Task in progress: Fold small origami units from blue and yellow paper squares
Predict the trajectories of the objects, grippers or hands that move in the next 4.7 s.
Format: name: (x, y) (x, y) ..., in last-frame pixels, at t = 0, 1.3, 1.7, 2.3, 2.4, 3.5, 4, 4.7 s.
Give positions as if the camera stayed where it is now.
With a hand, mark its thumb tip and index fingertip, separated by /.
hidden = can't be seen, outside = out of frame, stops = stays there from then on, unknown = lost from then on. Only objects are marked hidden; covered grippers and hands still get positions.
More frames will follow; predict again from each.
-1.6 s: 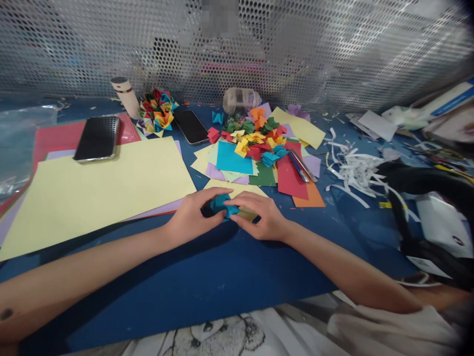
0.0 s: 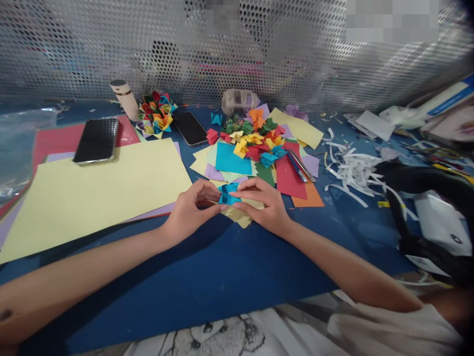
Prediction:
left hand: (226, 206)/(216, 195) (228, 210)/(220, 200) (230, 213)/(222, 202) (228, 210)/(220, 201) (230, 210)/(221, 198) (228, 210)/(229, 189) (227, 204)/(226, 186) (231, 208)/(229, 201)

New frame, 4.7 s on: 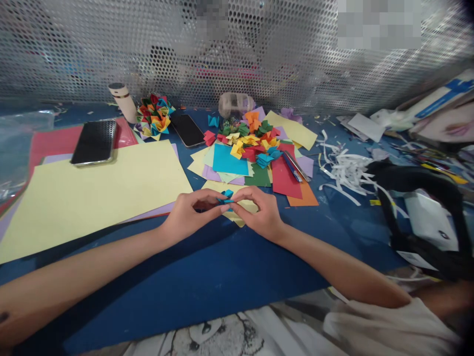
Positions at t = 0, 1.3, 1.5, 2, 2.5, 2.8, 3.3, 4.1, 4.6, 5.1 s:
small blue folded origami paper: (227, 199) (224, 199) (225, 200) (223, 197) (231, 198) (227, 207) (225, 198) (225, 198) (227, 205) (226, 215)
left hand: (228, 207)/(226, 201) (222, 212)/(222, 195) (223, 214)/(223, 197) (223, 208)/(219, 193) (220, 204)/(212, 187) (224, 212)/(220, 192) (224, 209)/(221, 187) (220, 199)/(223, 185) (224, 205)/(229, 205) (226, 211)/(229, 215)
right hand: (229, 204)/(231, 201) (227, 204)/(226, 203) (228, 200)/(229, 201) (225, 209)/(224, 200) (237, 201)/(240, 192) (235, 209)/(229, 206) (227, 204)/(231, 186) (235, 202)/(229, 204) (239, 205)/(229, 207) (237, 214)/(231, 215)

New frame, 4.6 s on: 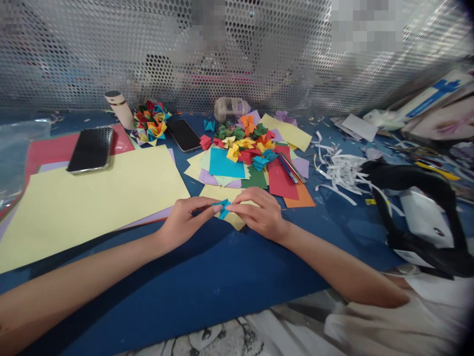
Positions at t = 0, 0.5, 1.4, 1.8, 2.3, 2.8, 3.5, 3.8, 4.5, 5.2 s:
small blue folded origami paper: (223, 209) (223, 219) (222, 208) (223, 208) (224, 209) (223, 200) (220, 196) (222, 202) stops
left hand: (220, 209)/(226, 209) (222, 215)/(226, 218) (221, 212)/(226, 208) (222, 212)/(228, 208) (223, 208)/(229, 206) (224, 208)/(220, 193) (218, 195)/(218, 190) (222, 207)/(220, 198) (224, 214)/(222, 199) (224, 214)/(220, 201)
right hand: (235, 208)/(224, 211) (232, 217)/(227, 218) (225, 207)/(224, 199) (224, 209)/(226, 204) (224, 208)/(225, 204) (228, 198)/(230, 196) (226, 200)/(229, 201) stops

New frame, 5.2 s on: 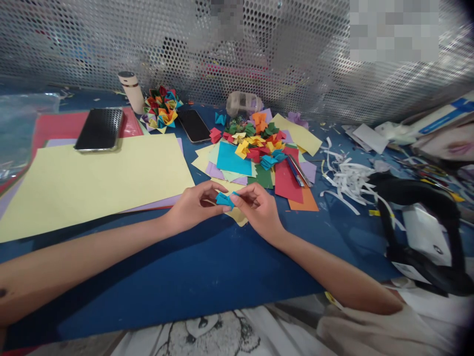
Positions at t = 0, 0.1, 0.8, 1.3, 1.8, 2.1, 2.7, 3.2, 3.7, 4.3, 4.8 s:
small blue folded origami paper: (227, 200) (227, 200) (231, 192) (230, 193) (230, 195) (228, 198) (229, 199) (228, 200) (228, 200) (226, 187) (226, 192)
left hand: (230, 209)/(226, 195) (230, 207)/(225, 197) (230, 201)/(227, 192) (228, 200)/(225, 196) (227, 201)/(222, 188) (227, 206)/(226, 188) (231, 207)/(226, 202) (229, 207)/(224, 197) (229, 206)/(226, 194) (227, 194)/(222, 189) (229, 196)/(223, 180)
right hand: (232, 197)/(238, 197) (230, 199)/(237, 196) (234, 195)/(242, 187) (228, 208)/(231, 191) (233, 201)/(235, 200) (229, 210)/(236, 209) (232, 203)/(237, 194) (230, 202)/(238, 194) (228, 202)/(236, 193) (225, 204)/(231, 189) (234, 197)/(230, 188)

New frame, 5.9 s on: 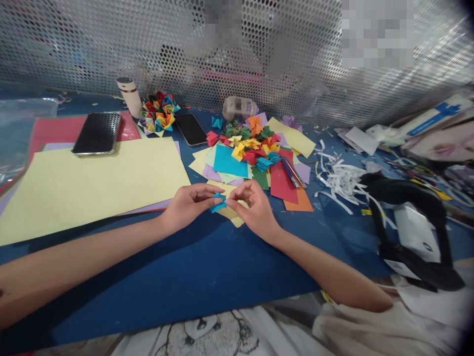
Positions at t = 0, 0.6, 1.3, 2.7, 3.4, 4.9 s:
small blue folded origami paper: (219, 203) (223, 198) (224, 193) (226, 195) (226, 197) (221, 195)
right hand: (225, 200)/(238, 195) (224, 201)/(223, 196) (224, 201)/(226, 191) (237, 197)/(237, 196) (231, 196)/(228, 189) (231, 194)/(236, 191)

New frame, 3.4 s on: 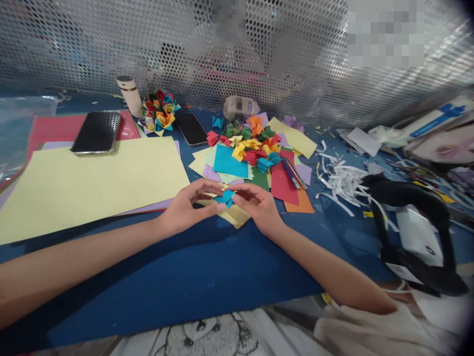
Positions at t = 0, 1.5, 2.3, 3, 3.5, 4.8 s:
small blue folded origami paper: (226, 198) (221, 196) (219, 194) (221, 195) (221, 201) (224, 213)
left hand: (225, 206)/(224, 193) (221, 203)/(217, 191) (219, 202)/(213, 191) (222, 202)/(213, 195) (226, 207)/(224, 196) (226, 207)/(222, 210)
right hand: (231, 197)/(228, 190) (231, 196)/(237, 192) (225, 199)/(228, 202) (227, 202)/(229, 205) (227, 210)/(228, 214) (233, 210)/(230, 214)

